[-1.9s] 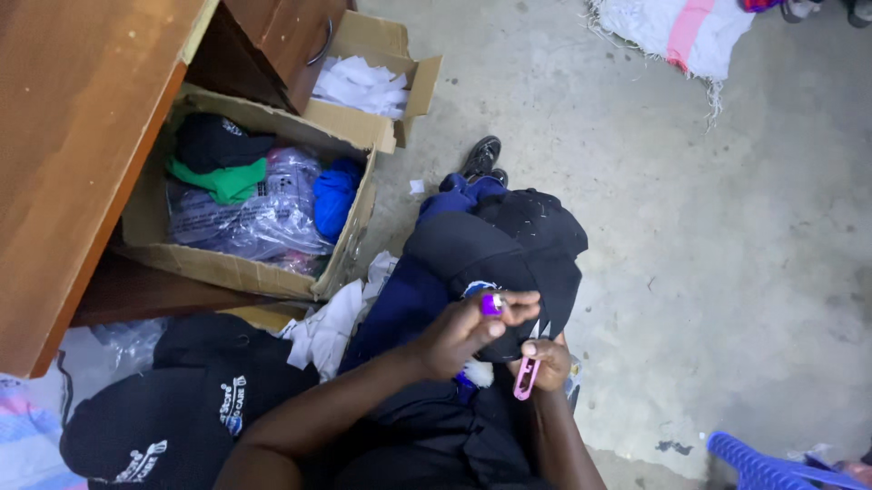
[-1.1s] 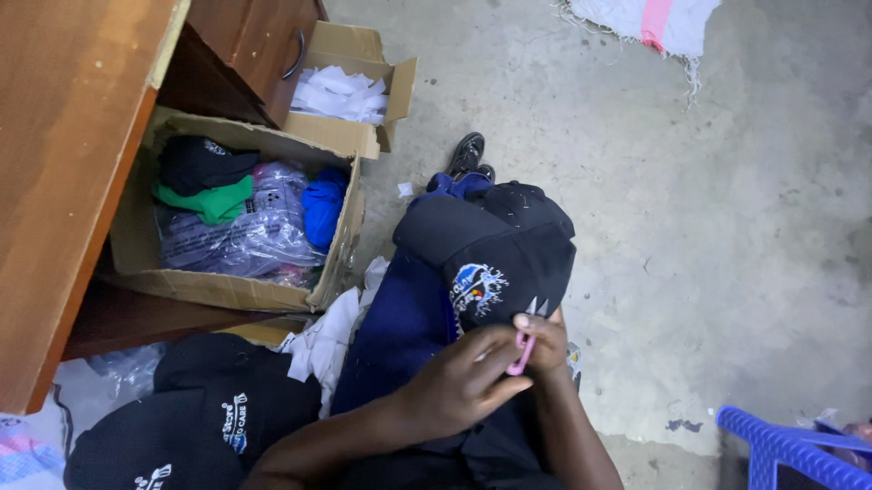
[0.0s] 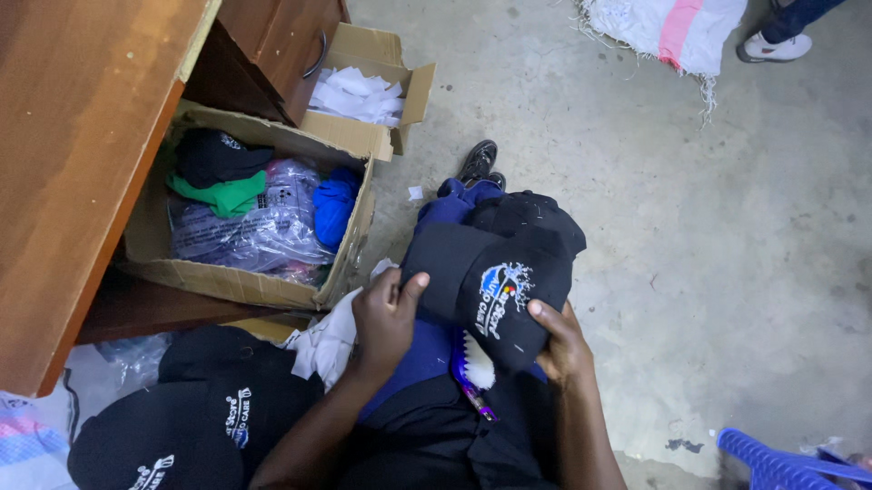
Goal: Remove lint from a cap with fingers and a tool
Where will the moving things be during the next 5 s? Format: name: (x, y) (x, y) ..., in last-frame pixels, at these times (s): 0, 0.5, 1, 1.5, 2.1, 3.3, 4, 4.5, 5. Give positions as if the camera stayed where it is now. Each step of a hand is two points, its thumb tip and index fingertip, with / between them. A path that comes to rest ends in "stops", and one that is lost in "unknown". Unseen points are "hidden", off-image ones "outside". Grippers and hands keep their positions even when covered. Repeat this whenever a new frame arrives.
black cap with embroidered logo: (496, 284) (505, 297) (508, 302) (506, 304) (507, 301) (509, 303) (504, 307) (441, 251) (53, 102)
pink thread snips: hidden (492, 317) (500, 315) (499, 318) (498, 317) (504, 318) (397, 297) (337, 285) (165, 198)
left hand: (424, 284)/(407, 304) (489, 356)/(495, 315) (503, 356)/(502, 328) (500, 352)/(501, 331) (499, 347)/(499, 327) (500, 350)/(505, 329) (441, 308)/(451, 266) (356, 273)/(348, 273) (167, 175)/(191, 170)
right hand: (533, 308)/(533, 289) (538, 332)/(531, 290) (539, 337)/(532, 296) (538, 342)/(531, 301) (539, 343)/(533, 302) (540, 340)/(540, 296) (534, 349)/(535, 306) (594, 335)/(548, 290) (534, 323)/(525, 314)

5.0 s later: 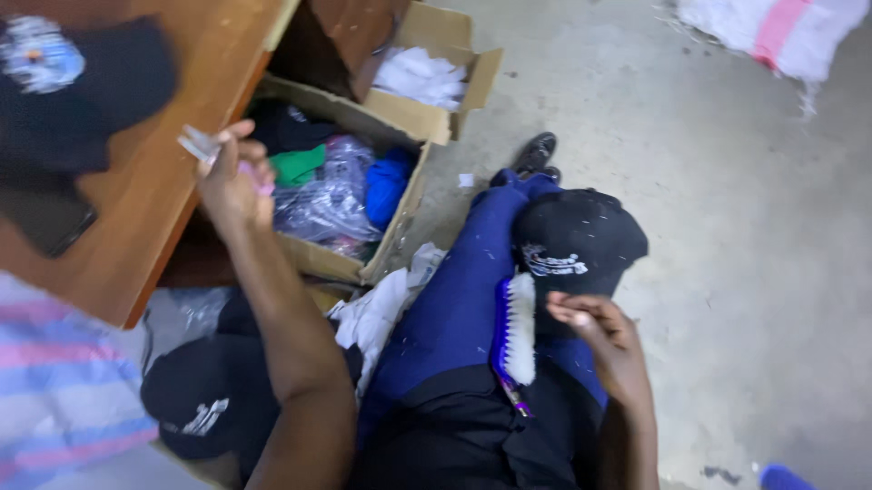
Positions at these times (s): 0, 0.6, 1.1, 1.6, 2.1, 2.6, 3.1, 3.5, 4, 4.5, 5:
black cap with embroidered logo: (578, 253) (573, 253) (560, 273) (581, 274) (595, 294) (594, 303) (593, 303) (590, 298) (600, 297) (595, 296) (587, 298)
pink thread snips: (223, 159) (525, 242) (462, 220) (468, 282) (519, 314) (523, 318) (527, 311) (520, 305) (532, 308) (528, 316) (529, 320)
left hand: (228, 137)/(248, 134) (517, 249)/(532, 243) (504, 230)/(499, 220) (496, 280)/(497, 294) (526, 333)/(536, 299) (521, 333)/(536, 305) (515, 323)/(530, 306) (520, 323)/(525, 300) (527, 325)/(533, 299) (520, 328)/(534, 310) (520, 335)/(538, 316)
right hand: (575, 324)/(566, 313) (559, 338)/(552, 309) (618, 340)/(601, 327) (540, 322)/(542, 367) (571, 352)/(564, 322) (559, 355)/(538, 324) (556, 351)/(562, 322) (553, 354)/(555, 337) (557, 348)/(569, 318) (562, 348)/(577, 313) (542, 353)/(549, 328)

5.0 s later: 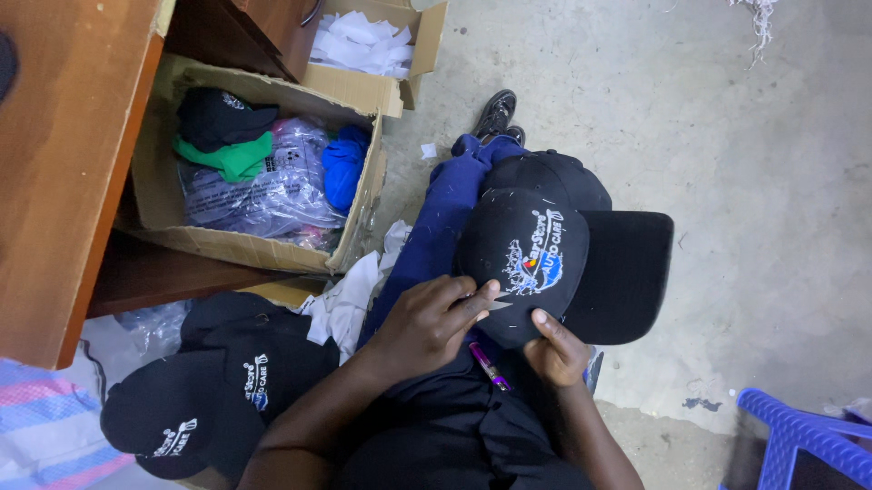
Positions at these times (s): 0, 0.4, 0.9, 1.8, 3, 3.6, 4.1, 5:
right hand: (521, 328)/(526, 302) (531, 337)/(526, 316) (534, 341)/(533, 313) (526, 346)/(536, 310) (529, 338)/(549, 290) (528, 336)/(553, 284) (534, 349)/(530, 334) (542, 340)/(549, 296)

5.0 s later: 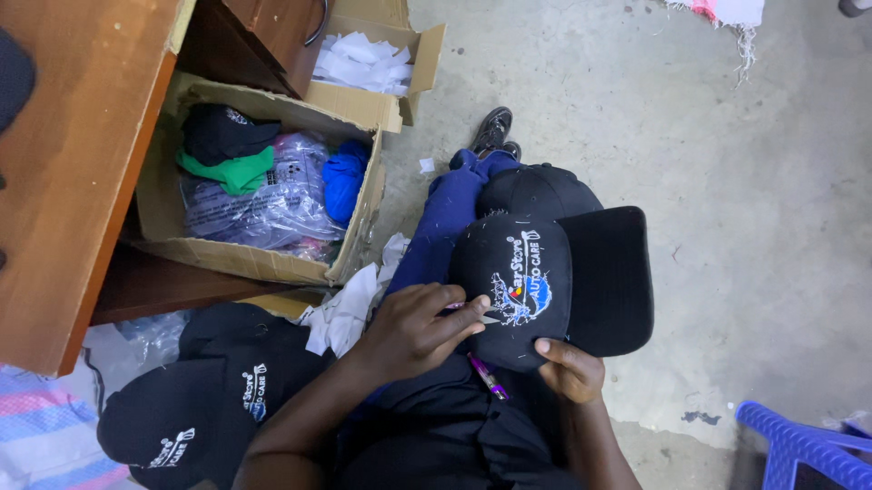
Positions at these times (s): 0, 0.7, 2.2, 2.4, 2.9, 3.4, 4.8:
pink thread snips: (481, 314) (472, 315) (492, 314) (494, 311) (494, 308) (497, 322) (497, 317)
right hand: (539, 346)/(546, 304) (529, 360)/(538, 345) (535, 366)/(544, 354) (539, 355)/(543, 349) (533, 368)/(543, 351) (541, 376)/(543, 359) (536, 377)/(541, 359)

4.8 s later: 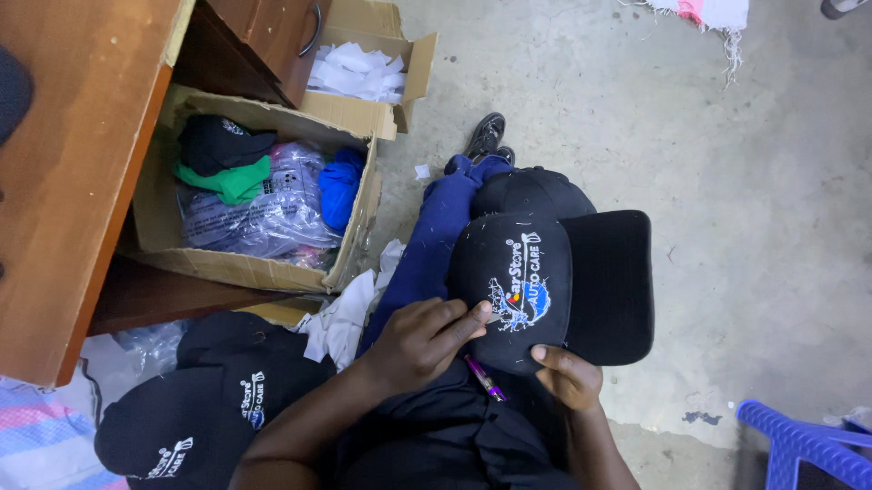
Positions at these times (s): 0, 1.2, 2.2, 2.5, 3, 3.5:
right hand: (533, 378)/(537, 359) (537, 359)/(532, 324) (536, 364)/(539, 313) (537, 362)/(535, 318) (536, 359)/(539, 341) (534, 361)/(534, 315)

